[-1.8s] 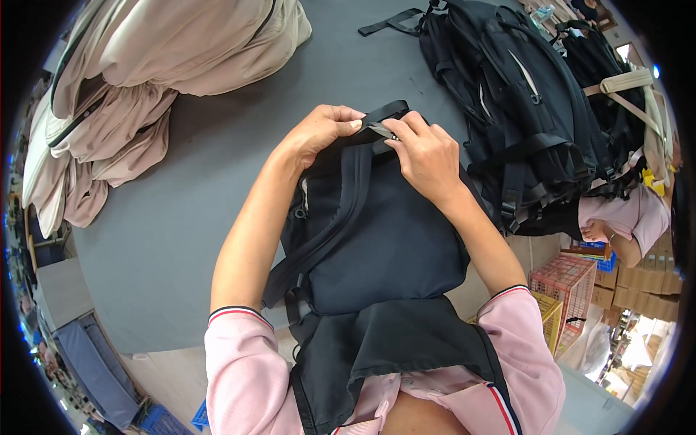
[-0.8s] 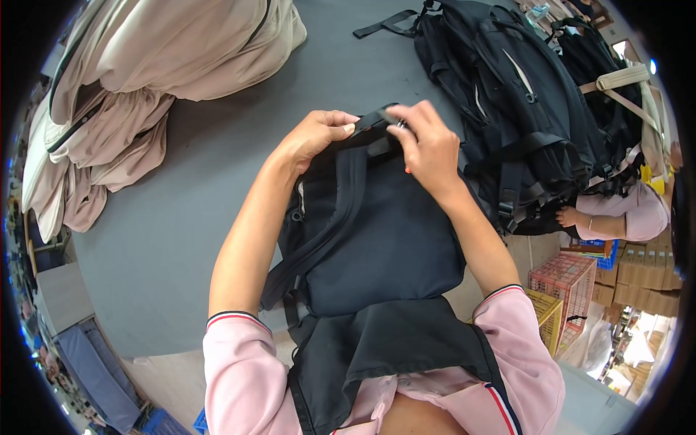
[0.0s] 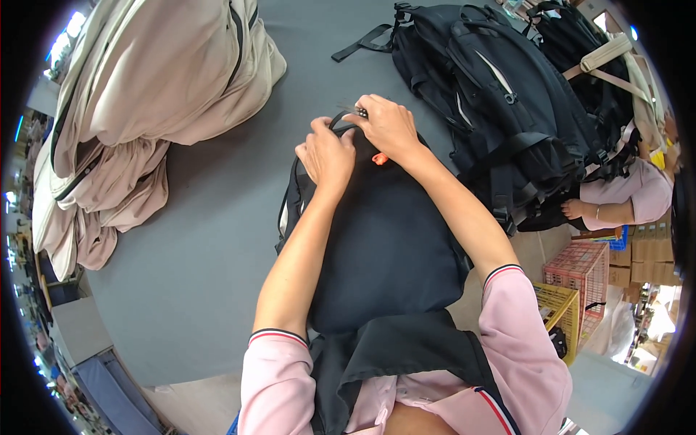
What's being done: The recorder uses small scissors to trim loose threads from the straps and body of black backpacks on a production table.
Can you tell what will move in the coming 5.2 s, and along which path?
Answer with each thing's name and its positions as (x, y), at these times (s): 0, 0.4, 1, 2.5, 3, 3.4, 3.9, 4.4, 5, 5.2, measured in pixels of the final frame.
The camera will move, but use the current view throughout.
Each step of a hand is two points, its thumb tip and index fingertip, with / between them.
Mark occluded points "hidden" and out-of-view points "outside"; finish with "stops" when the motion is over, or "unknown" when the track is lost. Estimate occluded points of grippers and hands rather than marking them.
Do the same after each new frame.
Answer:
small thread snips with orange cord: (360, 111) (358, 115) (349, 137) (388, 138) (383, 134) stops
left hand: (348, 135)/(330, 125) (347, 148)/(343, 143) (345, 145)/(339, 141) (353, 124)/(361, 121) stops
right hand: (346, 116)/(363, 109) (349, 123)/(362, 122) (354, 140)/(350, 131) (383, 143)/(389, 133) (381, 141)/(381, 131) (380, 141)/(378, 130) (385, 139)/(382, 126) (382, 137)/(379, 126) (370, 144)/(373, 128) (370, 140)/(371, 135)

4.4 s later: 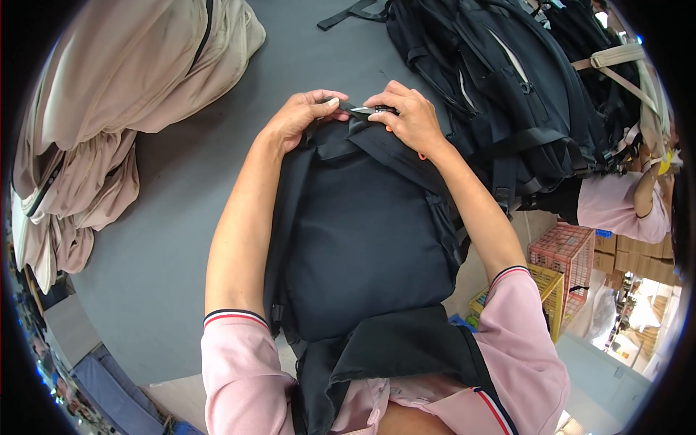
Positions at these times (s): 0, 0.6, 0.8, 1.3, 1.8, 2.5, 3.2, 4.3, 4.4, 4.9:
black backpack: (364, 228) (362, 227) (362, 226) (358, 230) (359, 231) (357, 230) (356, 229) (354, 233) (354, 233) (355, 240)
small thread snips with orange cord: (377, 110) (374, 114) (374, 113) (368, 114) (367, 116) (372, 105) (388, 136) (395, 149) (396, 151) (393, 164)
left hand: (339, 100)/(347, 99) (340, 101)/(348, 96) (338, 98)/(345, 95) (341, 100)/(339, 106) (342, 102)/(338, 107) (338, 102)/(341, 106) (338, 110)/(326, 88) (365, 158)/(350, 123) (369, 161)/(354, 127) (366, 168)/(352, 149)
right hand: (374, 117)/(371, 104) (359, 125)/(363, 107) (359, 119)/(361, 114) (368, 123)/(370, 107) (375, 120)/(365, 105) (358, 121)/(359, 98) (373, 146)/(380, 137) (371, 163)/(377, 145) (376, 161)/(379, 144) (385, 174)/(390, 154)

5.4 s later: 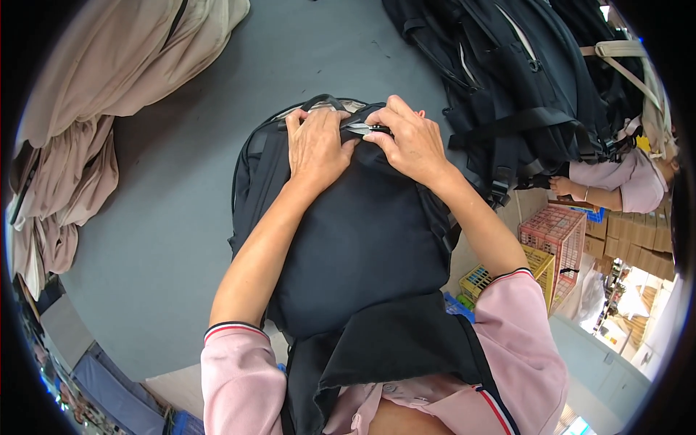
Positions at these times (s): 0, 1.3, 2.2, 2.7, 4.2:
black backpack: (348, 221) (344, 211) (344, 207) (348, 212) (351, 230)
small thread snips with orange cord: (371, 128) (395, 129) (342, 75) (481, 171) (375, 180)
left hand: (352, 140)/(346, 115) (271, 122)/(248, 114) (271, 171)/(274, 170) (207, 305)/(206, 284) (262, 118)/(281, 120)
right hand: (372, 134)/(378, 124) (375, 136)/(382, 123) (332, 76)/(330, 67) (470, 177)/(466, 165) (345, 186)/(364, 174)

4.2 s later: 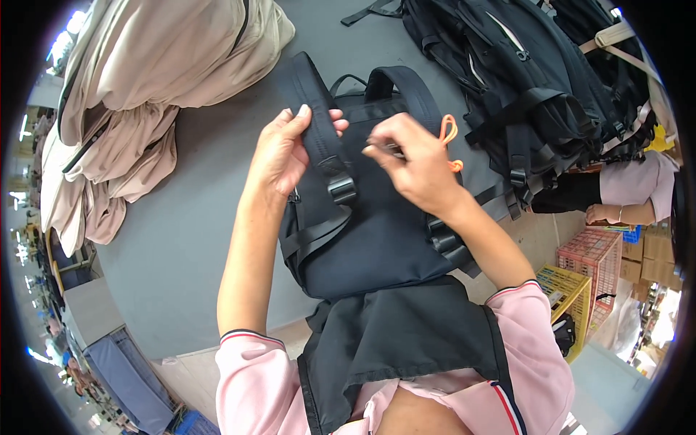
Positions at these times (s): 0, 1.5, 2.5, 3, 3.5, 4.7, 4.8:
small thread snips with orange cord: (391, 148) (462, 169) (427, 189) (428, 177) (402, 171) (417, 201) (426, 200)
left hand: (308, 102)/(322, 108) (391, 205)/(383, 178) (405, 215)/(394, 184) (370, 197)/(357, 181) (372, 220)/(397, 225) (378, 215)/(382, 199) (379, 215)/(383, 197)
right hand: (368, 153)/(382, 142) (436, 162)/(432, 169) (426, 196)/(432, 178) (421, 186)/(428, 168) (377, 190)/(366, 158) (424, 205)/(421, 188) (430, 204)/(428, 187)

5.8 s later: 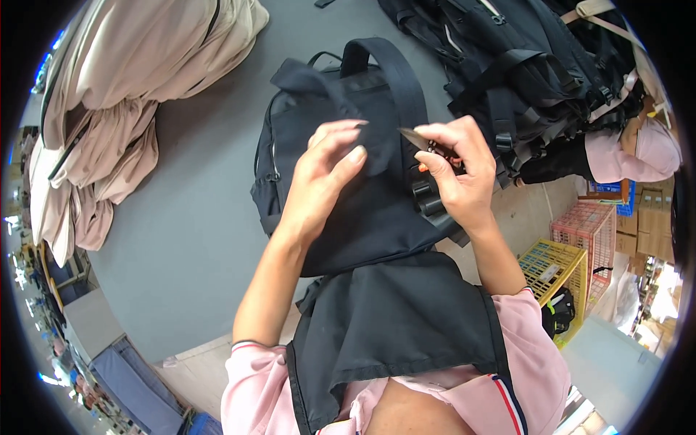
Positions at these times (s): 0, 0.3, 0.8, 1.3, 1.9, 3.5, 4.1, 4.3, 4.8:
black backpack: (351, 169) (353, 172) (334, 174) (337, 168) stops
small thread snips with orange cord: (428, 146) (377, 179) (337, 249) (335, 257) (365, 149) (354, 175) (353, 174) (353, 177) (362, 170)
left hand: (364, 152)/(369, 139) (281, 134)/(291, 121) (267, 239)/(270, 242) (259, 211)/(269, 228) (324, 164)/(333, 154) (321, 176)/(331, 185) (318, 175)/(329, 187) (304, 163)/(321, 183) (319, 171)/(326, 172)
right hand: (417, 153)/(418, 131) (384, 179)/(363, 165) (345, 247)/(321, 224) (344, 247)/(332, 241) (361, 159)/(364, 132) (355, 181)/(355, 160) (356, 181)/(352, 160) (358, 183)/(351, 162) (366, 177)/(362, 159)

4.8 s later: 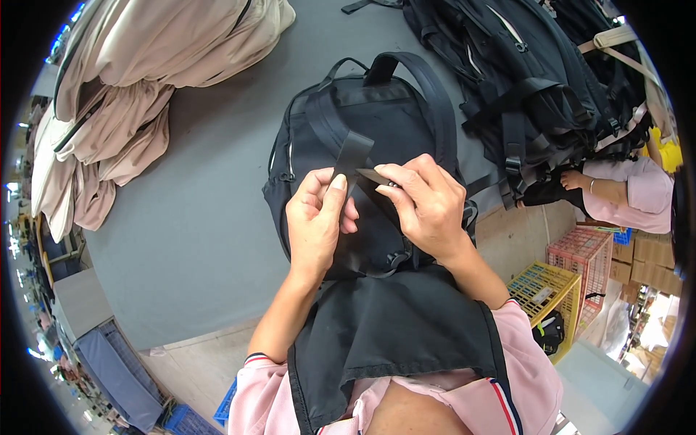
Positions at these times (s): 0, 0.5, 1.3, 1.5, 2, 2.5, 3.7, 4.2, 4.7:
black backpack: (362, 174) (362, 175) (377, 169) (378, 171) (376, 172) (374, 172) (373, 207) (365, 218) (353, 218)
small thread snips with orange cord: (384, 179) (380, 184) (407, 177) (417, 163) (426, 161) (406, 186) (426, 278) (406, 301) (405, 300)
left hand: (342, 175)/(348, 176) (343, 181)/(347, 182) (354, 191)/(372, 170) (369, 204)/(379, 174) (366, 205)/(372, 181) (366, 194)/(361, 169) (372, 280)/(361, 263) (388, 254)/(372, 268) (379, 256)/(358, 270)
right hand: (386, 186)/(386, 168) (389, 191)/(385, 174) (380, 178)/(382, 161) (398, 164)/(393, 166) (394, 190)/(394, 150) (408, 189)/(411, 177) (415, 270)/(420, 259) (380, 290)/(402, 282) (399, 311)/(407, 293)

